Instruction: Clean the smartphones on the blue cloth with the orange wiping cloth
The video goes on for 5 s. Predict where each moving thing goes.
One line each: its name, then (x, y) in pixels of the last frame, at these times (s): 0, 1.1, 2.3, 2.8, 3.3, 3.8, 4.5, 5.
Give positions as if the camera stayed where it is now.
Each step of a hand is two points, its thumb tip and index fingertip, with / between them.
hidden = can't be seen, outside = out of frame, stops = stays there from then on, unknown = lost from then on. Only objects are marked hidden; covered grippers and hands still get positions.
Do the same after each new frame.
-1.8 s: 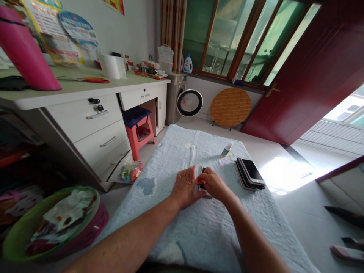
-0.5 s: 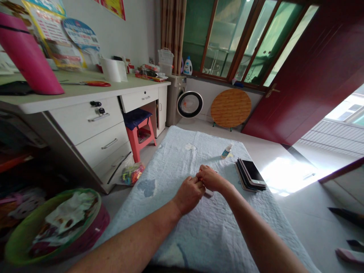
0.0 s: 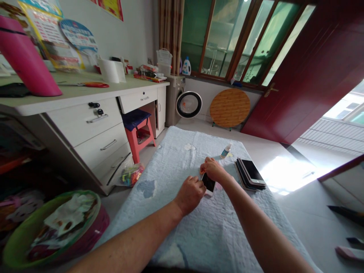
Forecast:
orange wiping cloth: hidden hidden (216, 184) (216, 188) (203, 190) (211, 191) (209, 194) (210, 196)
left hand: (207, 193)/(203, 192) (207, 192)/(203, 194) (208, 192)/(204, 194) (206, 189)/(205, 187) (199, 184)/(203, 185) stops
right hand: (203, 171)/(202, 173) (218, 168)/(215, 170) (216, 185)/(215, 189) (216, 191)/(213, 192) (203, 188)/(200, 192) (215, 193)/(210, 195) (208, 192)/(207, 194) (201, 195)/(197, 198)

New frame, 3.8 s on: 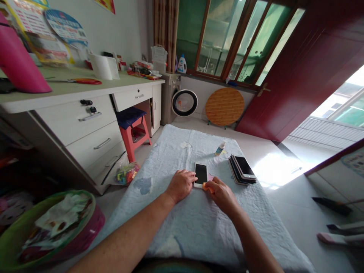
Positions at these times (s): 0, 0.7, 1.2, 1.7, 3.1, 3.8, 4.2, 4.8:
orange wiping cloth: (206, 187) (204, 189) (205, 191) (205, 193) (203, 185) (200, 162) (196, 168) (201, 183)
left hand: (191, 182)/(199, 181) (193, 182)/(199, 180) (193, 182)/(199, 181) (193, 182)/(199, 181) (198, 188)/(198, 180) stops
right hand: (209, 188)/(205, 190) (203, 187)/(202, 189) (196, 191)/(192, 193) (206, 191)/(202, 191) (204, 186)/(199, 187) (203, 163)/(200, 162) (198, 170)/(193, 171) (202, 183)/(198, 185)

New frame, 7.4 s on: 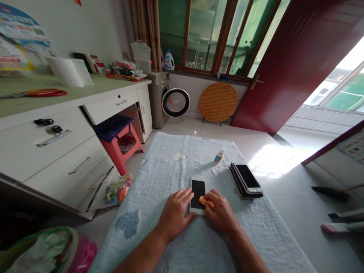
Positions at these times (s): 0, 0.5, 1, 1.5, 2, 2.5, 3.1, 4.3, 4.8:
white smartphone: (197, 196) (197, 194) (197, 193) (196, 192) (196, 187) (196, 183) (198, 180) (200, 172) (200, 171)
orange wiping cloth: (205, 202) (204, 199) (202, 197) (202, 195) (200, 190) (200, 186) (201, 185) (203, 177) (202, 177)
left hand: (196, 214)/(195, 194) (194, 213)/(196, 193) (196, 212)/(195, 193) (196, 210)/(195, 190) (196, 206)/(195, 186) (196, 200)/(196, 182) (197, 197)/(197, 180) (200, 185)/(198, 172) (198, 185)/(198, 172)
right hand: (208, 203)/(204, 206) (205, 200)/(202, 203) (203, 197)/(200, 201) (201, 195)/(198, 198) (200, 190)/(196, 192) (199, 185)/(196, 188) (200, 185)/(197, 186) (201, 176)/(198, 179) (201, 178)/(198, 179)

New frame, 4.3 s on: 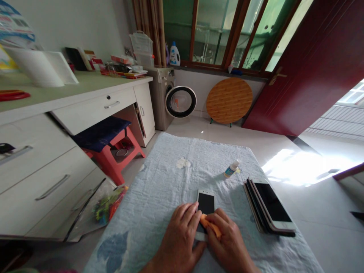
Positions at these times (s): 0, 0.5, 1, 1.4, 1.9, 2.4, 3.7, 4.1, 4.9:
white smartphone: (205, 213) (205, 212) (205, 215) (204, 212) (204, 210) (204, 209) (207, 204) (210, 203) (210, 201)
orange wiping cloth: (209, 224) (208, 224) (210, 222) (210, 218) (209, 215) (205, 189) (201, 183) (213, 184) (217, 184)
left hand: (204, 240)/(203, 213) (202, 239)/(202, 213) (207, 242)/(204, 215) (206, 237)/(203, 210) (206, 234)/(202, 209) (210, 227)/(203, 199) (214, 224)/(208, 198) (213, 222)/(206, 199) (209, 221)/(207, 197)
right hand: (207, 224)/(203, 226) (207, 226)/(202, 227) (211, 223)/(203, 218) (212, 220)/(206, 215) (212, 218)/(207, 215) (209, 188)/(205, 182) (204, 187)/(197, 184) (215, 188)/(211, 183) (218, 188)/(215, 184)

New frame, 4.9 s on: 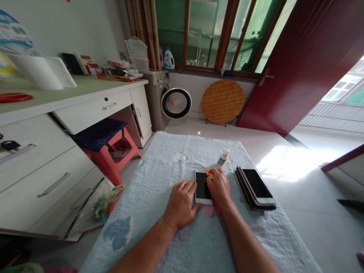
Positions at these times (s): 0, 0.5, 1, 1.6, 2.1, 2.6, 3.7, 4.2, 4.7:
white smartphone: (203, 187) (201, 186) (202, 185) (192, 178) (195, 183) stops
orange wiping cloth: (209, 174) (207, 178) (210, 174) (209, 173) (208, 175) (204, 174) (200, 179) (199, 177) (197, 185)
left hand: (202, 204)/(200, 184) (201, 201)/(199, 185) (206, 207)/(198, 182) (192, 184)/(192, 176) (200, 201)/(192, 178) (197, 199)/(192, 174) (201, 197)/(195, 178) (200, 195)/(196, 177) (197, 195)/(196, 176)
right hand: (211, 177)/(208, 174) (208, 179)/(205, 181) (211, 175)/(209, 174) (209, 173)/(207, 172) (209, 176)/(207, 174) (206, 177)/(200, 172) (202, 181)/(198, 180) (199, 181)/(193, 181) (198, 186)/(192, 186)

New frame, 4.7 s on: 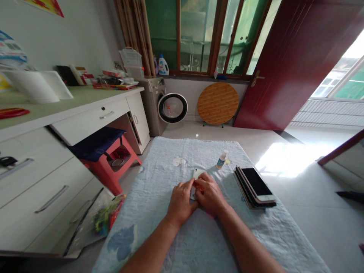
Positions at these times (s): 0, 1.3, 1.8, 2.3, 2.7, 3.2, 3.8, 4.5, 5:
white smartphone: (196, 184) (203, 188) (204, 190) stops
orange wiping cloth: (198, 187) (211, 177) (208, 174) (208, 174) (201, 171) (208, 172) (212, 181) (206, 175) (196, 177)
left hand: (199, 198)/(197, 179) (205, 206)/(201, 191) (205, 208)/(202, 192) (206, 208)/(202, 187) stops
right hand: (199, 189)/(193, 189) (212, 177)/(208, 176) (210, 176)/(205, 173) (211, 175)/(206, 173) (203, 171)/(199, 172) (210, 172)/(206, 172) (212, 180)/(211, 185) (206, 174)/(202, 175) (198, 178)/(193, 180)

